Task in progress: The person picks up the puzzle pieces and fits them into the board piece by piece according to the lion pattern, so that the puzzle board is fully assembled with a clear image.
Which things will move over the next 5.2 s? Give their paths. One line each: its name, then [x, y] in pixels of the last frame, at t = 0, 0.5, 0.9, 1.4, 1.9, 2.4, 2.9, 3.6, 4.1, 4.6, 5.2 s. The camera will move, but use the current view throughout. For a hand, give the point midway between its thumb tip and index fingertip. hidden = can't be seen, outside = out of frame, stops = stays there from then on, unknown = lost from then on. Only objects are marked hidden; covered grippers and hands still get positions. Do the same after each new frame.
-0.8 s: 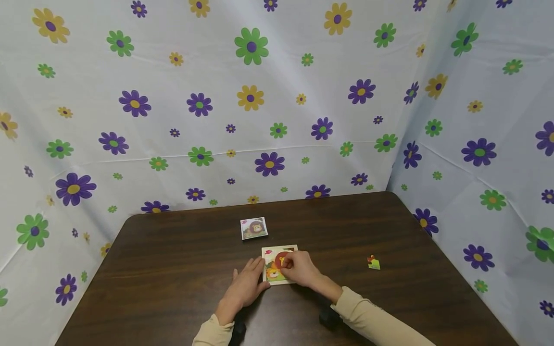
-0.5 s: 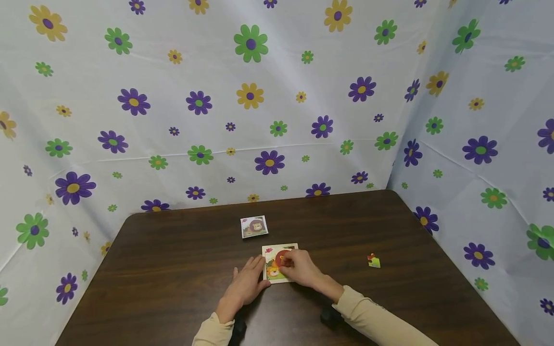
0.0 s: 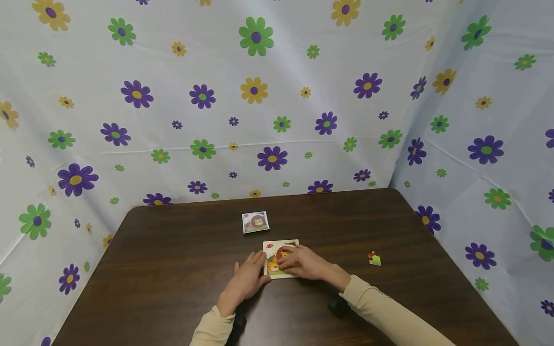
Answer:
green and red-brown corner puzzle piece: [375, 259] [375, 259] [375, 259] [375, 259] [375, 259] [375, 259] [375, 259] [375, 259] [375, 260] [375, 259] [353, 249]
right hand: [280, 274] [280, 274] [281, 273] [282, 273] [290, 259] [328, 237] [358, 245] [378, 265] [377, 264] [378, 264] [355, 252]

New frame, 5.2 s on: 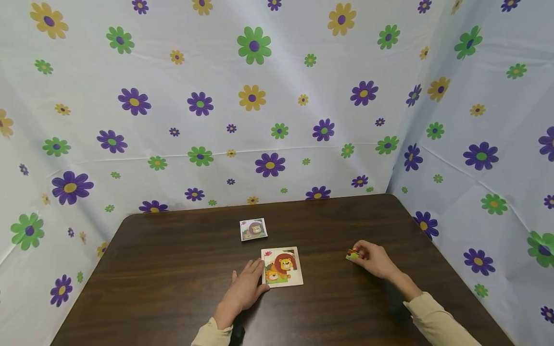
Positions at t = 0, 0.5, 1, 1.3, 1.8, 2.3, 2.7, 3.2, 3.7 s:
green and red-brown corner puzzle piece: [352, 256] [324, 250] [301, 261] [295, 263] [293, 271] [292, 273] stops
right hand: [355, 259] [325, 252] [301, 262] [294, 268] [291, 272] [290, 272] [291, 272] [290, 278] [290, 278]

